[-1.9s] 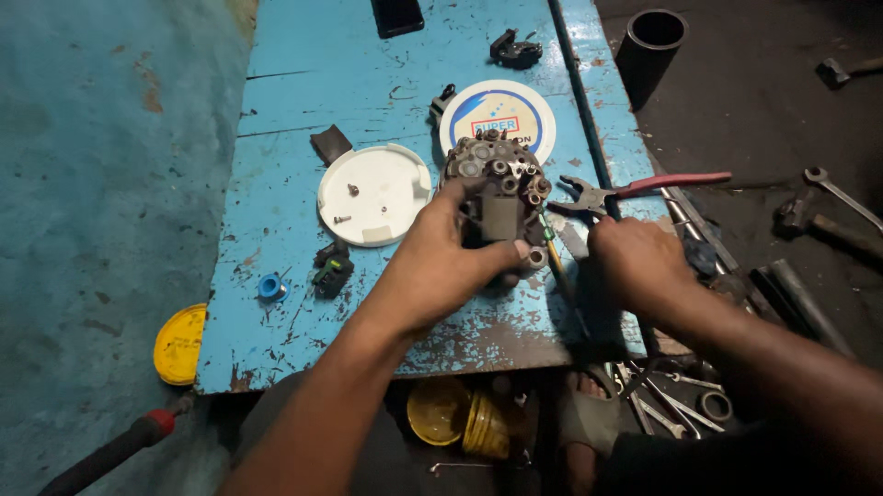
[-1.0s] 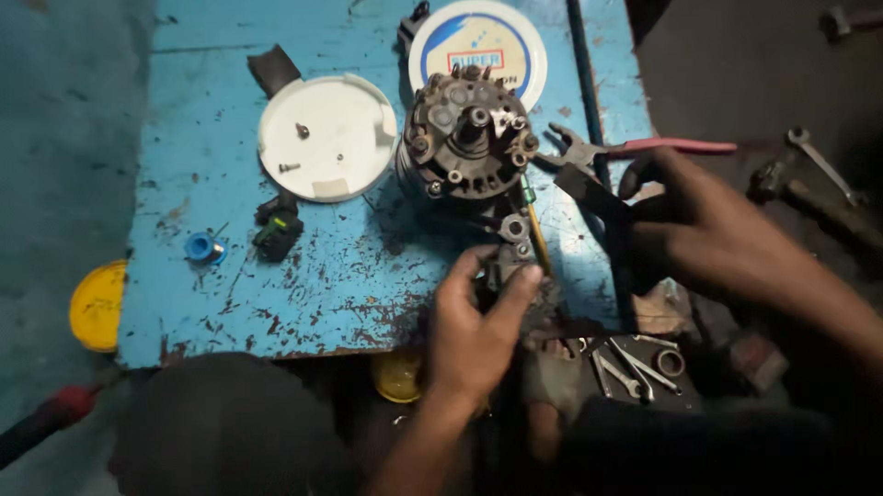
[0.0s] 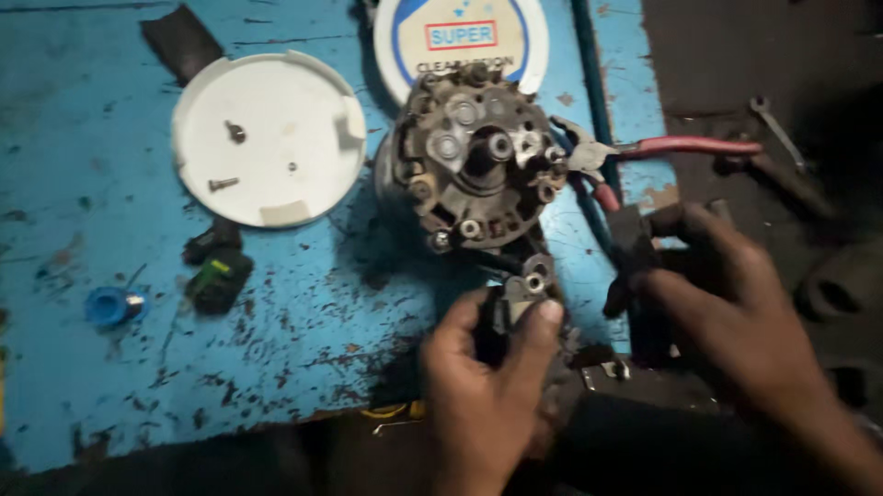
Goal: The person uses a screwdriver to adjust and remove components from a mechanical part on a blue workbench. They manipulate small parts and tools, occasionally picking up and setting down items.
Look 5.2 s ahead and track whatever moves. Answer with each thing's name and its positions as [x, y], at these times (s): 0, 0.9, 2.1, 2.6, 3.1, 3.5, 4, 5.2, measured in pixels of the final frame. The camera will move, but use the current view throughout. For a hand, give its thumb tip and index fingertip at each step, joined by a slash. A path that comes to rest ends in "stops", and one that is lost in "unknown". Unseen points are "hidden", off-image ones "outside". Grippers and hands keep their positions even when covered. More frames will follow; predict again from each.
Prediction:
grey and black voltage regulator: [521, 314] [514, 315] [501, 339] [489, 338] [497, 340] [509, 380] [503, 375] [469, 367]
dark strip of sandpaper: [632, 245] [569, 287] [591, 242] [667, 209] [621, 260] [634, 282] [591, 316] [527, 299]
round metal alternator: [476, 158] [476, 158] [476, 158] [476, 158] [476, 158] [518, 182] [521, 198] [500, 173]
left hand: [549, 309]/[533, 302] [526, 303]/[526, 304] [515, 327]/[522, 323] [505, 330]/[509, 324] [508, 317]/[507, 309] [526, 374]/[513, 340] [511, 371]/[496, 327] [477, 367]/[446, 287]
right hand: [642, 275]/[637, 230] [577, 317]/[568, 251] [600, 268]/[592, 188] [662, 238]/[655, 221] [625, 284]/[608, 272] [626, 312]/[623, 272] [580, 346]/[579, 306] [546, 334]/[544, 292]

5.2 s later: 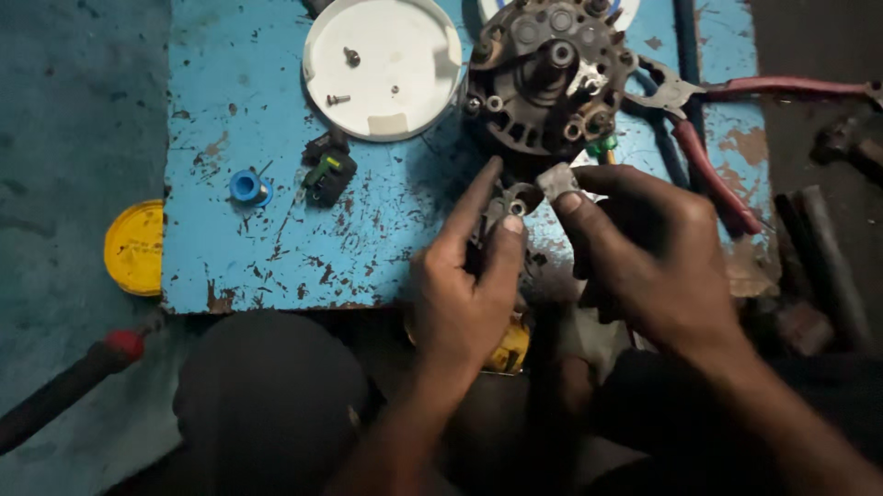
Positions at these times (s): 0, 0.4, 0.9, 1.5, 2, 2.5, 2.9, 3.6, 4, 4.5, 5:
grey and black voltage regulator: [502, 227] [507, 236] [506, 237] [503, 228] [498, 233] [503, 232] [500, 235] [501, 241] [500, 231] [502, 238] [494, 256]
dark strip of sandpaper: [559, 186] [550, 205] [537, 200] [558, 208] [533, 195] [565, 208] [548, 213] [536, 197] [537, 196] [542, 213] [597, 196]
left hand: [508, 221]/[491, 163] [513, 224]/[490, 162] [517, 219]/[489, 163] [513, 226]/[481, 164] [517, 229]/[476, 179] [525, 236]/[483, 182] [529, 239]/[493, 190] [523, 235]/[489, 190] [518, 231]/[487, 191] [526, 237]/[492, 200] [522, 237]/[502, 224]
right hand: [571, 211]/[575, 186] [574, 230]/[561, 174] [554, 228]/[545, 169] [573, 237]/[576, 198] [551, 224]/[554, 176] [582, 237]/[586, 202] [561, 238]/[565, 198] [552, 234]/[560, 193] [549, 226]/[557, 184] [558, 249]/[556, 194] [607, 224]/[618, 185]

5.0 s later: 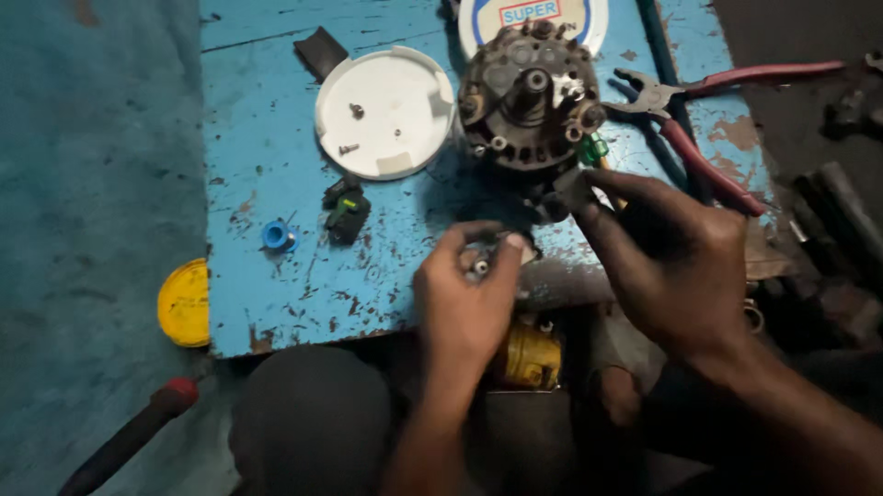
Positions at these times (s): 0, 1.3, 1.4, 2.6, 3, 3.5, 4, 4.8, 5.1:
grey and black voltage regulator: [494, 260] [520, 233] [521, 233] [514, 235] [516, 248] [499, 276] [501, 282] [523, 234] [527, 225]
dark strip of sandpaper: [574, 190] [565, 213] [564, 213] [601, 193] [579, 205] [676, 221] [722, 302] [598, 151] [572, 172]
left hand: [515, 239]/[498, 231] [533, 239]/[507, 207] [531, 239]/[506, 208] [531, 244]/[504, 203] [534, 258]/[506, 213] [528, 271]/[494, 239] [525, 281]/[492, 241] [531, 243]/[519, 203] [532, 237]/[517, 195]
right hand: [587, 214]/[591, 178] [580, 239]/[583, 207] [584, 240]/[585, 209] [617, 213]/[622, 206] [591, 239]/[605, 198] [660, 244]/[676, 211] [711, 331]/[683, 288] [599, 174]/[592, 157] [580, 188]/[568, 176]

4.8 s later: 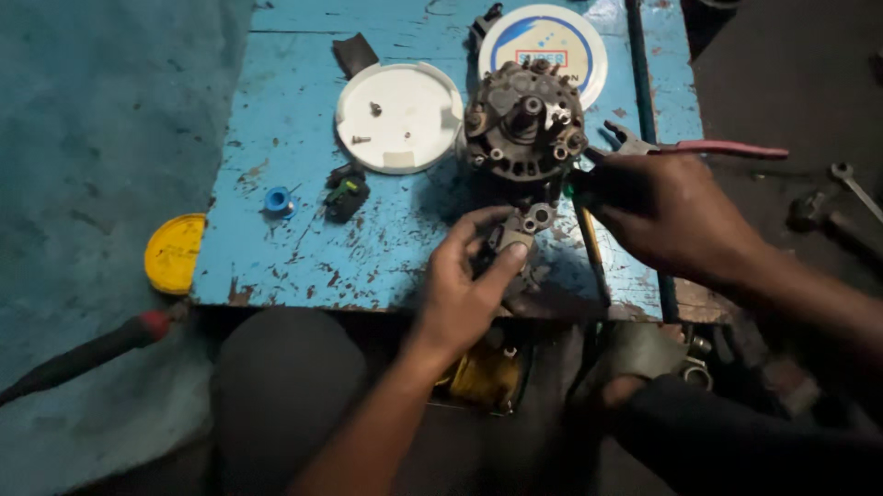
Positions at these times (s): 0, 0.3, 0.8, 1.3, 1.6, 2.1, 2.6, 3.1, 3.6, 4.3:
dark strip of sandpaper: [585, 185] [561, 200] [564, 213] [546, 214] [537, 215] [535, 205] [542, 225] [550, 217] [542, 217] [553, 223]
left hand: [516, 250]/[512, 216] [518, 244]/[511, 209] [525, 249]/[511, 201] [525, 248]/[507, 206] [525, 238]/[511, 199] [526, 244]/[517, 205] [522, 242]/[503, 215] [530, 238]/[515, 212] stops
right hand: [582, 203]/[580, 190] [565, 213]/[558, 204] [589, 234]/[589, 225] [565, 252]/[561, 233] [563, 253]/[556, 231] [560, 250]/[541, 195] [572, 279]/[549, 211] [578, 266]/[559, 220] [568, 264]/[549, 217] [580, 282]/[548, 214]

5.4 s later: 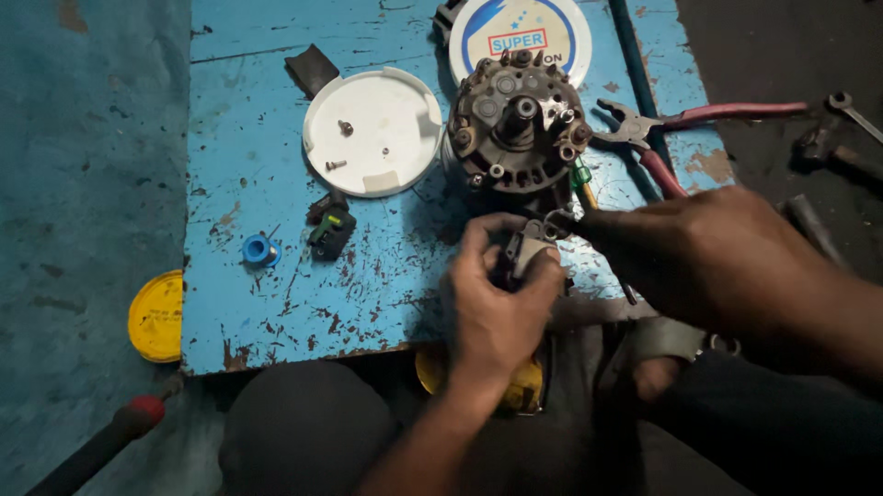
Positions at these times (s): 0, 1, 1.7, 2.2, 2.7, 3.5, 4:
right hand: [614, 270]/[574, 218] [608, 271]/[569, 226] [597, 282]/[572, 227] [590, 272]/[584, 230] [629, 271]/[596, 227] [605, 259]/[587, 229] [593, 260]/[596, 244]

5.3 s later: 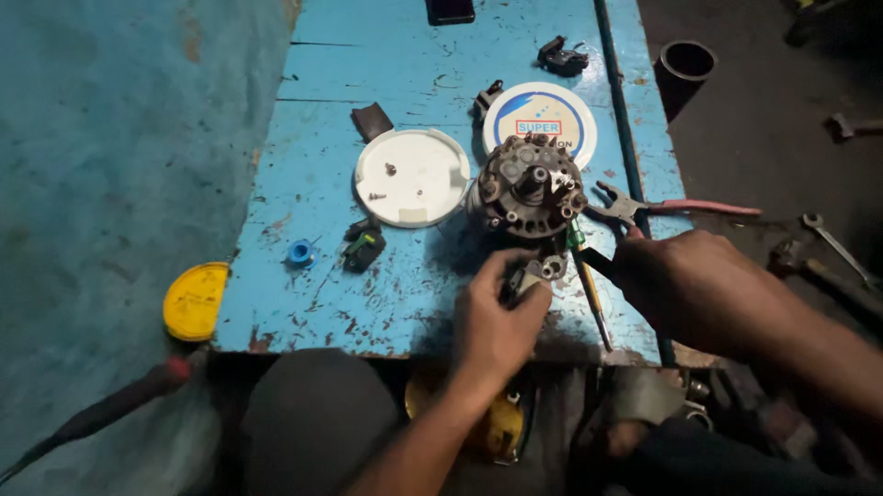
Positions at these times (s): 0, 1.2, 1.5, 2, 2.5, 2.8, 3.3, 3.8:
dark strip of sandpaper: [596, 260] [561, 262] [558, 257] [565, 268] [594, 289] [612, 285] [601, 270] [576, 271]
left hand: [544, 282]/[534, 258] [550, 282]/[531, 258] [549, 282]/[529, 260] [550, 282]/[530, 260] [550, 291]/[528, 268] [574, 313]/[526, 266] [560, 311]/[524, 264] [556, 326]/[515, 250]
right hand: [610, 283]/[616, 266] [574, 299]/[568, 256] [578, 297]/[568, 248] [589, 311]/[585, 266] [626, 324]/[607, 285] [625, 309]/[623, 295] [627, 293]/[610, 267] [610, 296]/[596, 261]

